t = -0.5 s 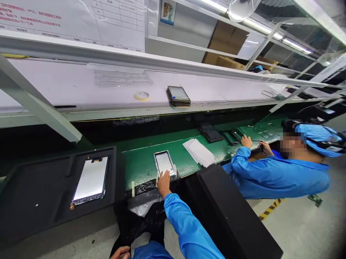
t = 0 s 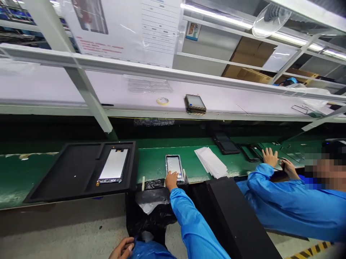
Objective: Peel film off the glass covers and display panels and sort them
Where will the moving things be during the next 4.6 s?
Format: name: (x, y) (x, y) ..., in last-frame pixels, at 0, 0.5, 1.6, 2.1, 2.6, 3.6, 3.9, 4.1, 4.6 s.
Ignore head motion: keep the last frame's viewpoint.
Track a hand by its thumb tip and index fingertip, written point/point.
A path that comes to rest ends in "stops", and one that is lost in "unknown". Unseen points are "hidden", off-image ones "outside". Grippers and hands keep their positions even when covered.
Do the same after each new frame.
glass cover with blue sticker: (174, 167) (174, 166) (148, 197) (144, 206) (137, 226) (139, 245) (131, 240) (130, 242) (111, 247)
clear protective film: hidden hidden (146, 196) (143, 204) (137, 220) (170, 213) (143, 232) (139, 236) (126, 253)
right hand: (171, 176)/(171, 173) (171, 174)/(175, 167) (137, 238)/(142, 212) (131, 243)/(134, 230) (137, 224)/(138, 226) (190, 216)/(180, 208) (162, 224)/(162, 226) (159, 219)/(159, 226) outside/(136, 245)

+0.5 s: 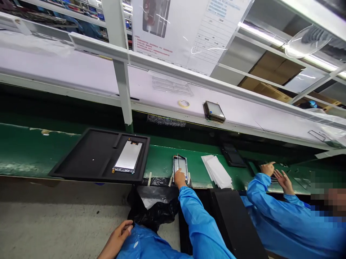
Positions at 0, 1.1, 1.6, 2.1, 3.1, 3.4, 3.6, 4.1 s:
glass cover with blue sticker: (180, 168) (158, 194) (154, 202) (148, 220) (152, 238) (144, 232) (143, 233) (124, 234)
clear protective film: hidden (158, 193) (154, 200) (150, 214) (181, 214) (156, 226) (152, 230) (134, 243)
left hand: (131, 228)/(133, 224) (155, 190)/(162, 188) (149, 194)/(156, 189) (140, 228)/(152, 203) (133, 244)/(140, 235) (132, 239)/(135, 229) (135, 234)/(135, 229) (120, 231)/(127, 221)
right hand: (177, 176)/(181, 169) (146, 230)/(153, 207) (142, 234)/(145, 223) (149, 217)/(150, 220) (204, 221)/(191, 211) (176, 223)/(173, 224) (173, 217)/(171, 224) (145, 257)/(143, 237)

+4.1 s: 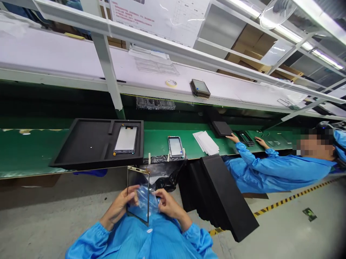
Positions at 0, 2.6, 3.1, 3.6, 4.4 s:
glass cover with blue sticker: (138, 194) (204, 86) (203, 89) (204, 88) (201, 87)
right hand: (158, 206)/(154, 195) (207, 88)/(206, 88) (212, 103)/(210, 101) (210, 92)/(207, 90) (205, 117)/(202, 113)

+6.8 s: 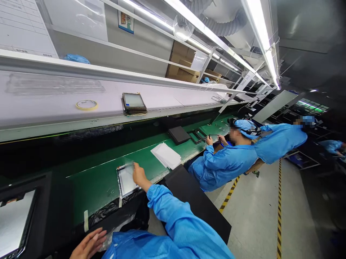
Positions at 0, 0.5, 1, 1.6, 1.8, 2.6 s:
glass cover with blue sticker: (128, 179) (105, 201) (117, 242) outside outside outside
clear protective film: hidden (106, 199) (119, 236) (100, 252) (127, 203) (75, 253)
right hand: (131, 173)/(129, 166) (119, 217)/(127, 196) (105, 251)/(112, 239) (98, 231)/(103, 227) (143, 172)/(145, 176) (109, 216)/(115, 217)

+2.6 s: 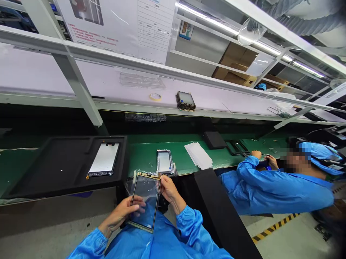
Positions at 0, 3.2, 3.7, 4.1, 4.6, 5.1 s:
glass cover with blue sticker: (144, 201) (187, 98) stops
left hand: (140, 206)/(141, 202) (149, 184)/(150, 185) (147, 189)/(148, 191) (140, 193)/(143, 194) (144, 191)/(144, 193) (140, 193)/(141, 194)
right hand: (160, 178)/(160, 183) (187, 115)/(184, 112) (168, 171)/(164, 167) (167, 169)/(163, 164) (168, 165)/(165, 164) (167, 169)/(165, 168)

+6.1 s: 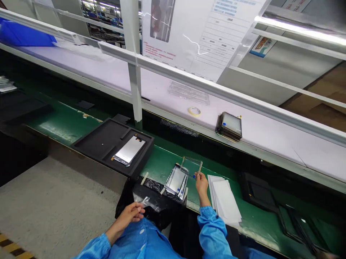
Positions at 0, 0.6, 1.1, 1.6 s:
glass cover with blue sticker: (191, 168) (171, 179) (166, 206) (151, 213)
clear protective film: hidden (170, 177) (167, 200) (193, 198)
left hand: (142, 206)/(143, 208) (168, 184)/(168, 180) (157, 217)/(166, 202) (144, 218)/(154, 209)
right hand: (197, 174)/(196, 172) (169, 199)/(173, 191) (164, 200)/(164, 203) (191, 206)/(191, 202)

